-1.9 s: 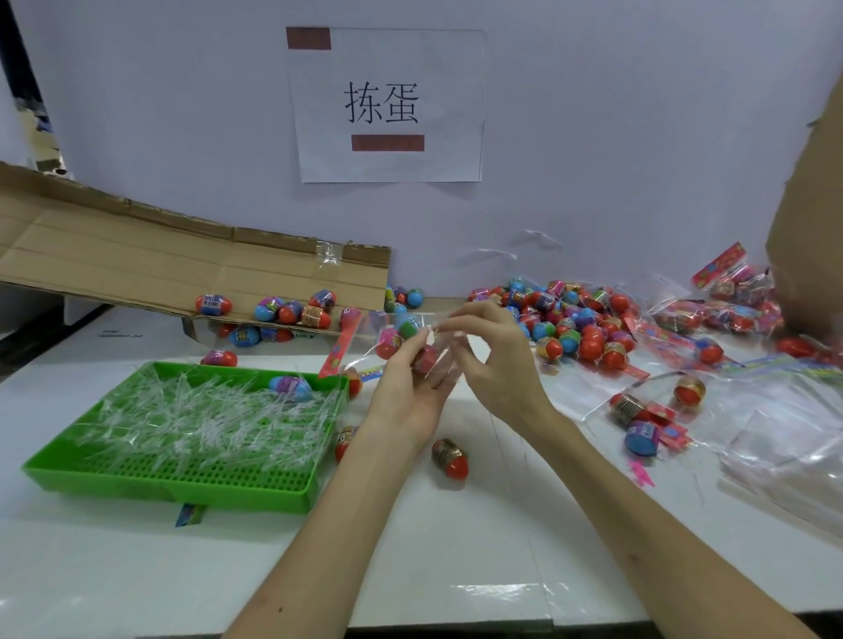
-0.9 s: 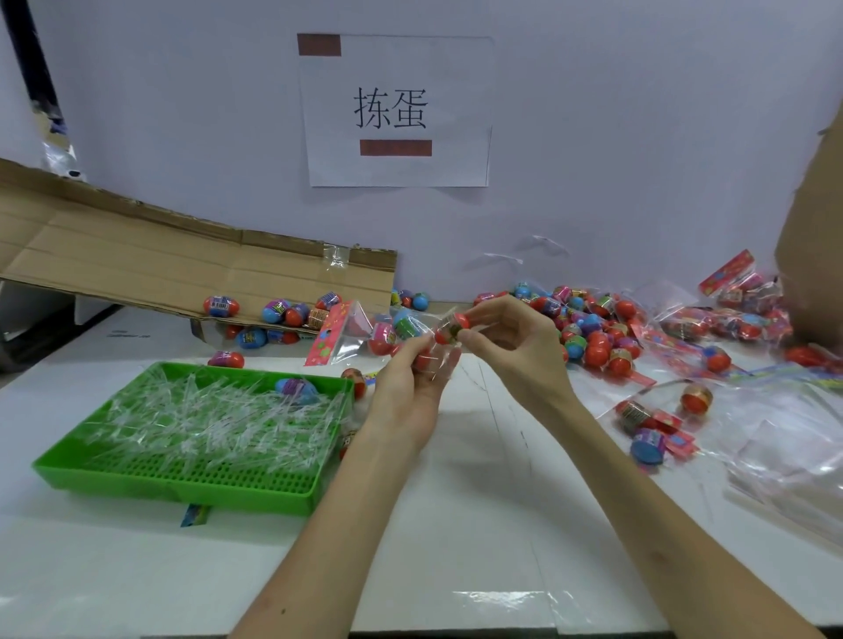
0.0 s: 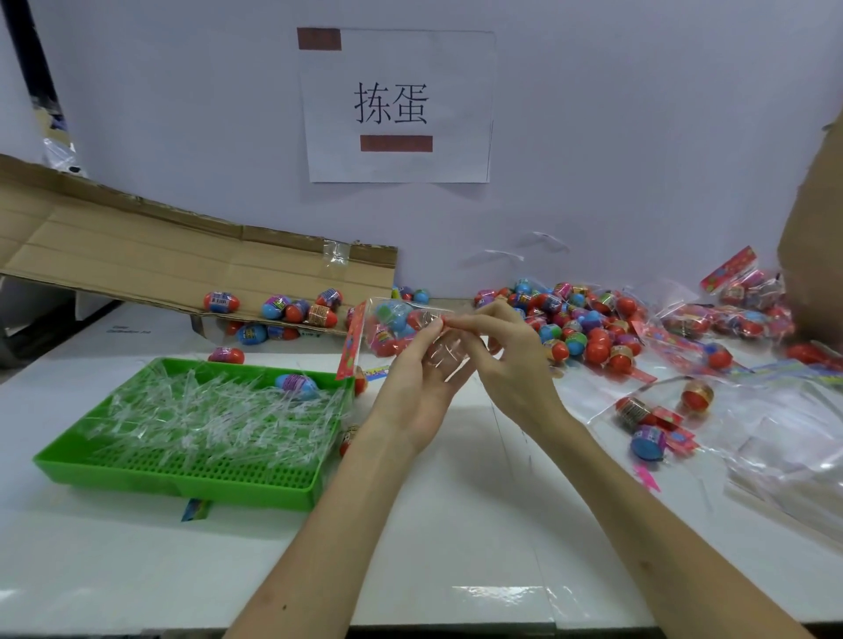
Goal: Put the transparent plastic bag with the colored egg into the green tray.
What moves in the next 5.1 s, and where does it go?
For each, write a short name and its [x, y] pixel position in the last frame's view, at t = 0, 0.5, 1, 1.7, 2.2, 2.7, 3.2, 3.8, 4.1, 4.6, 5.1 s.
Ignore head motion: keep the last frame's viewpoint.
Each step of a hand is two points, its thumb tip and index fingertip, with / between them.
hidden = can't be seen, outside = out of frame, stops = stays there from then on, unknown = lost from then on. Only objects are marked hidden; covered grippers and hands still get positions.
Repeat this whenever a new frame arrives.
transparent plastic bag of colored eggs with red header: [395, 335] [397, 329] [407, 327] [398, 330] [391, 332] [480, 301] [475, 352] [480, 362] [471, 351] [444, 342] [468, 365]
red toy egg with gold wrapper: [421, 320] [409, 308] [417, 304] [416, 301] [394, 303] [487, 270] [452, 328] [460, 352] hidden hidden hidden
left hand: [441, 326]/[465, 321] [430, 326]/[465, 319] [416, 300]/[463, 311] [423, 308]/[459, 310] [415, 303]/[450, 301] [421, 302]/[442, 301] [464, 331]/[457, 322] [456, 329]/[460, 325] [440, 317]/[440, 320] [411, 310]/[407, 317] [445, 326]/[444, 327]
right hand: [464, 332]/[445, 315] [457, 338]/[432, 316] [461, 320]/[439, 300] [450, 331]/[450, 327] [426, 339]/[432, 359] [523, 296]/[532, 302] [483, 309]/[491, 309] [475, 330]/[488, 334] [459, 319]/[463, 319] [461, 373]/[458, 362] [469, 323]/[470, 335]

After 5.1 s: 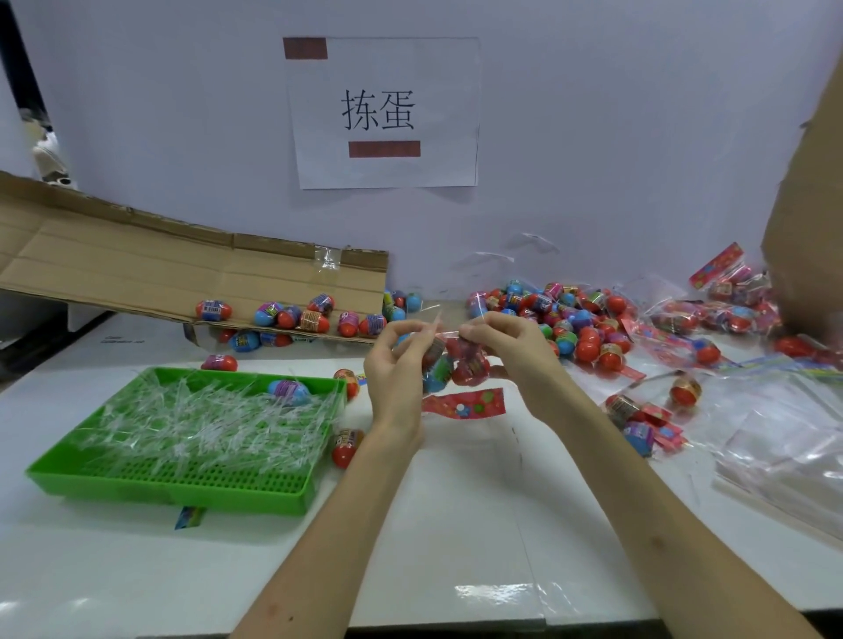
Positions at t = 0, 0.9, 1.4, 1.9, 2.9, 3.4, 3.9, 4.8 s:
transparent plastic bag of colored eggs with red header: [458, 366] [427, 353] [441, 362] [441, 366] [465, 403] stops
red toy egg with gold wrapper: hidden [397, 348] [411, 354] [414, 359] hidden hidden hidden hidden
left hand: [435, 329]/[433, 330] [388, 323]/[391, 321] [404, 325]/[402, 327] [401, 327]/[401, 324] [443, 344]/[459, 331] [448, 337]/[463, 328] [446, 336]/[466, 324] [448, 339]/[467, 333]
right hand: [458, 325]/[459, 337] [454, 345]/[456, 349] [463, 334]/[464, 343] [473, 340]/[472, 338] [448, 329]/[452, 317] [458, 325]/[458, 318] [468, 323]/[468, 318] [488, 312]/[484, 310]

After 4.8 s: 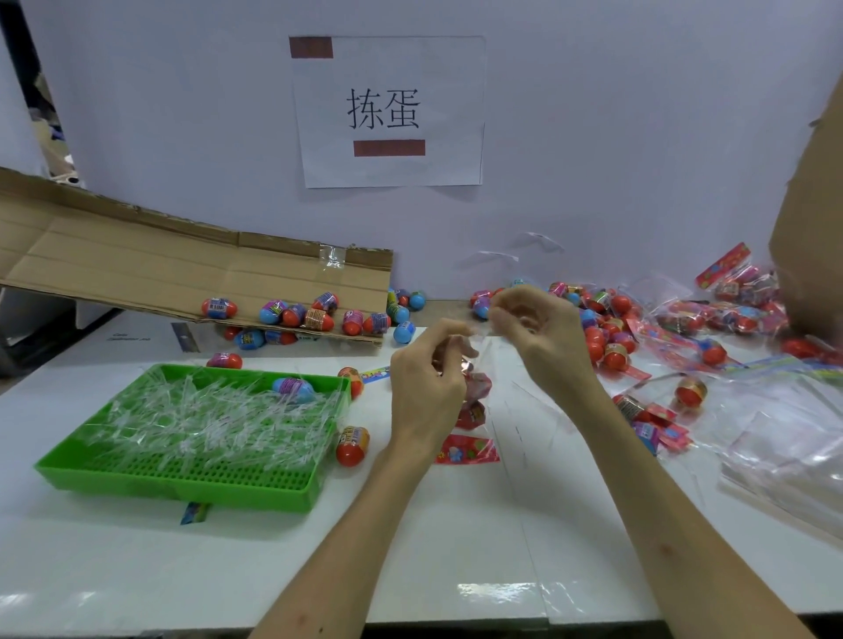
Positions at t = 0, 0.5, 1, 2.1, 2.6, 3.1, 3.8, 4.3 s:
transparent plastic bag of colored eggs with red header: [470, 403] [449, 403] [460, 406] [464, 381] [466, 370] [476, 369] [483, 372] [485, 365]
red toy egg with gold wrapper: hidden [423, 381] [435, 385] [436, 359] [441, 349] [457, 352] hidden hidden
thin clear adhesive backing strip: [485, 329] [490, 271] hidden hidden hidden hidden hidden hidden
left hand: [452, 337]/[471, 332] [405, 345]/[407, 334] [421, 350]/[425, 340] [415, 319]/[414, 317] [438, 330]/[444, 319] [446, 327]/[458, 324] [447, 345]/[452, 356] [470, 346]/[452, 342]
right hand: [493, 311]/[488, 309] [464, 197]/[465, 190] [362, 232]/[367, 241] [481, 333]/[478, 333] [484, 334]/[476, 324] [498, 327]/[492, 309] [512, 336]/[520, 344] [481, 333]/[502, 332]

